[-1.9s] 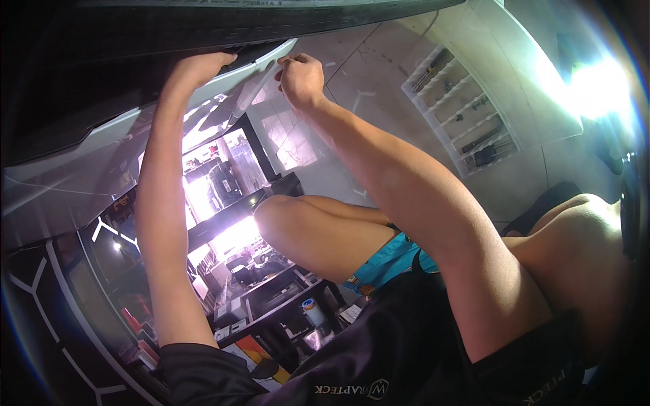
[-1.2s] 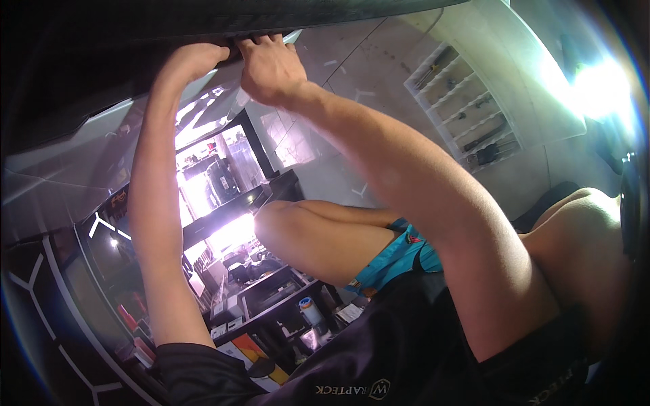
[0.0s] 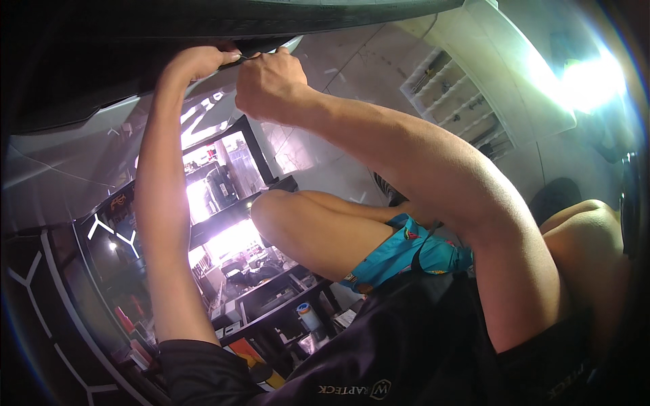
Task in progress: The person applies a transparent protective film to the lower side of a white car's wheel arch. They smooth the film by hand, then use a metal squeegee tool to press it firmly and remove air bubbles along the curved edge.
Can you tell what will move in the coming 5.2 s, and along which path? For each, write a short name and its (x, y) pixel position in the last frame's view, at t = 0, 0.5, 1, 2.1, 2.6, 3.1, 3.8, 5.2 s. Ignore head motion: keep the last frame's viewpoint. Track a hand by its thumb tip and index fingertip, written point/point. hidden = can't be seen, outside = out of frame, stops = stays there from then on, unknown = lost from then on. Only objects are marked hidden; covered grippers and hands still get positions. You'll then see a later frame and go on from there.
small bent metal tool: (245, 58) (238, 61) (231, 64) hidden hidden hidden (254, 55) (362, 71)
left hand: (241, 56)/(230, 60) (237, 57)/(229, 55) (234, 55)/(237, 51) (245, 52)/(229, 46) (248, 53)/(231, 52) (249, 53)/(226, 58) (248, 51)/(227, 57) (439, 133)/(439, 125)
right hand: (250, 93)/(262, 84) (245, 82)/(244, 78) (234, 68)/(233, 74) (256, 43)/(261, 35) (266, 45)/(265, 41) (279, 55)/(278, 49) (274, 86)/(278, 78) (372, 78)/(378, 80)

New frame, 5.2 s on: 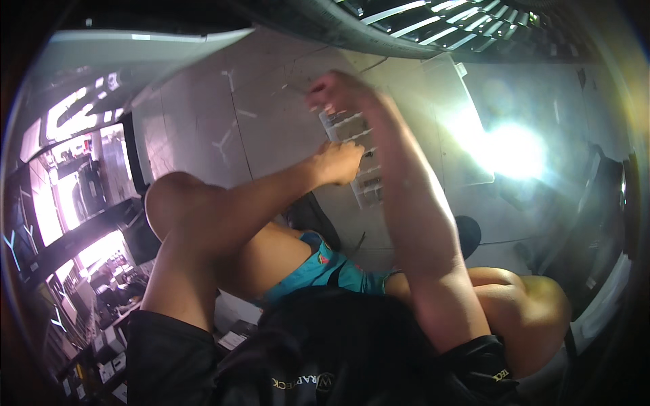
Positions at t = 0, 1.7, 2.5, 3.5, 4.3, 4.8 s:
small bent metal tool: (297, 90) (192, 15) (199, 22) (145, 35) (148, 27) (126, 25)
left hand: (353, 167)/(352, 158) (147, 35)/(153, 37) (92, 60)/(58, 92) (91, 68)/(74, 82) (93, 65)/(80, 76) (93, 60)/(82, 76)
right hand: (306, 101)/(308, 104) (191, 56)/(181, 46) (151, 30)/(151, 42) (130, 24)/(117, 14) (124, 20)/(118, 12) (107, 19)/(122, 16)

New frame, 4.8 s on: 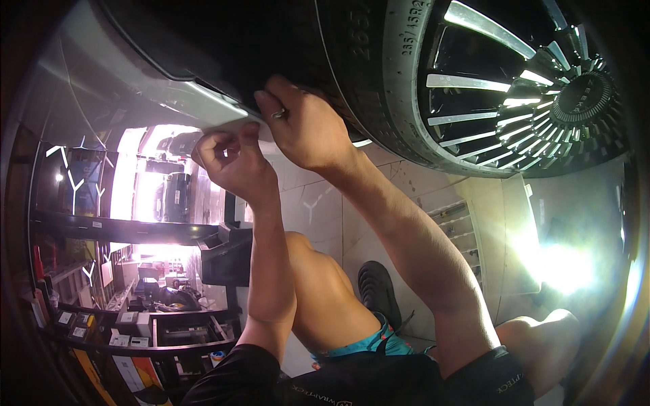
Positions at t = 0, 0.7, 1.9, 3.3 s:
small bent metal tool: (279, 115) (297, 117) (264, 94) (267, 85)
left hand: (242, 125)/(231, 134) (221, 115)/(236, 54) (238, 112)/(232, 102) (240, 111)/(229, 103)
right hand: (263, 102)/(274, 103) (275, 106)/(275, 101) (257, 92)/(265, 103) (256, 80)/(267, 95)

